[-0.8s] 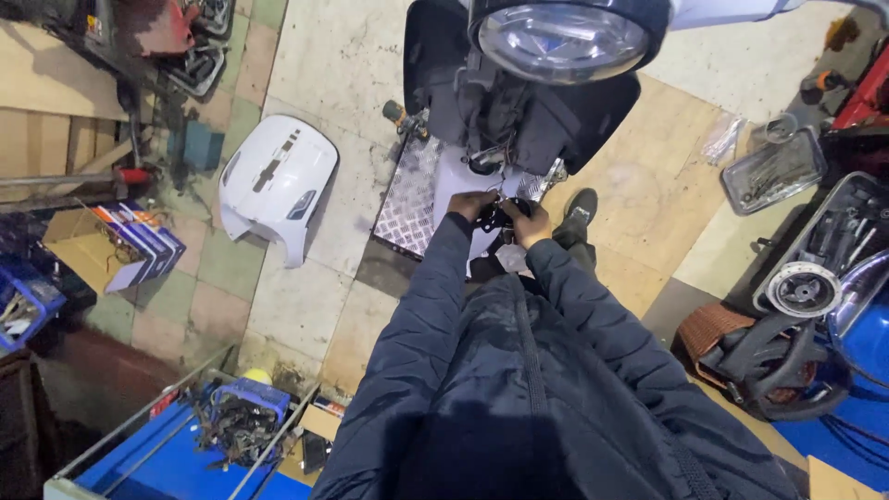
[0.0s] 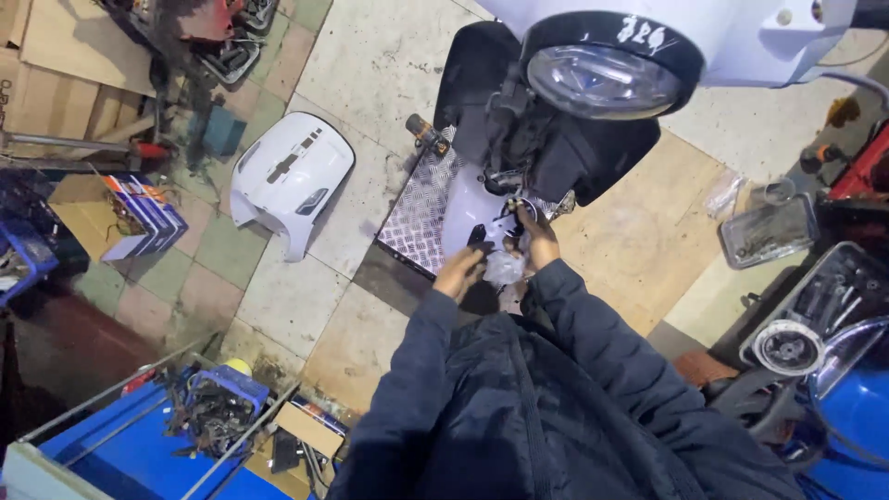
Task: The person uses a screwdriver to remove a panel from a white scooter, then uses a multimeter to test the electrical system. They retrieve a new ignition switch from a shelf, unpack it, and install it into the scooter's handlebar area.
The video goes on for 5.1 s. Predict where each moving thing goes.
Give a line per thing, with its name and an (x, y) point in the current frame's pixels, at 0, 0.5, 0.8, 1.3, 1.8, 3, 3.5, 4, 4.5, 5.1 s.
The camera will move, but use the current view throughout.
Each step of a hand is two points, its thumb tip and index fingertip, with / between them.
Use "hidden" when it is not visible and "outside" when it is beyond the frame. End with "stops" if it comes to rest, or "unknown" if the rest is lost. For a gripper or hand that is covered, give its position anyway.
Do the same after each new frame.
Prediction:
round red horn with black bracket: (521, 217) (382, 203) (335, 164) outside outside outside outside outside outside outside
clear plastic bag: (504, 267) (377, 258) (293, 173) hidden hidden hidden hidden hidden hidden hidden
left hand: (487, 247)/(477, 242) (367, 262)/(361, 251) (284, 167)/(276, 154) outside outside outside outside outside outside outside
right hand: (520, 212)/(517, 215) (374, 193)/(383, 199) (332, 147)/(341, 153) outside outside outside outside outside outside outside

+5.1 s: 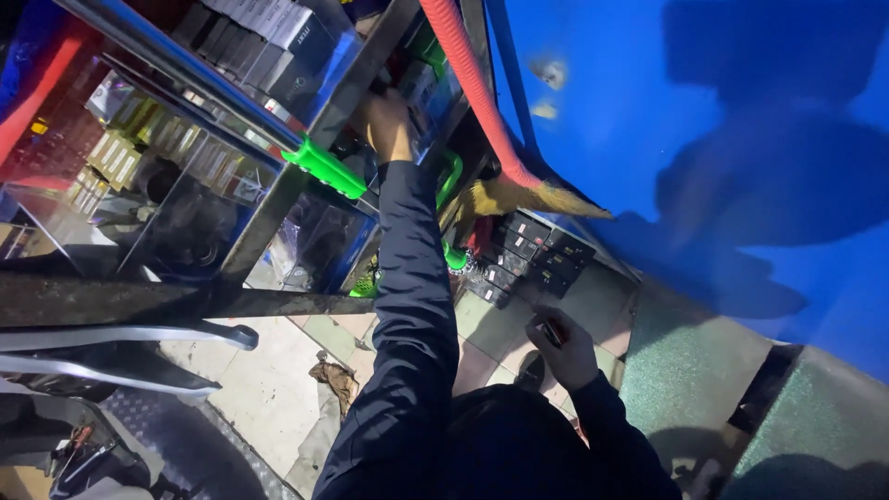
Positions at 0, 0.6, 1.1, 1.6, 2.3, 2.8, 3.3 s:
round red horn with black bracket: (551, 332) (526, 322) (277, 398) (154, 411) outside outside outside
left hand: (388, 88)/(378, 95) (459, 250)/(454, 239) (280, 435)/(279, 432) (136, 440)/(155, 445) outside outside outside
right hand: (529, 329)/(532, 314) (525, 300)/(504, 286) (273, 373)/(274, 372) (157, 402)/(162, 396) outside outside outside

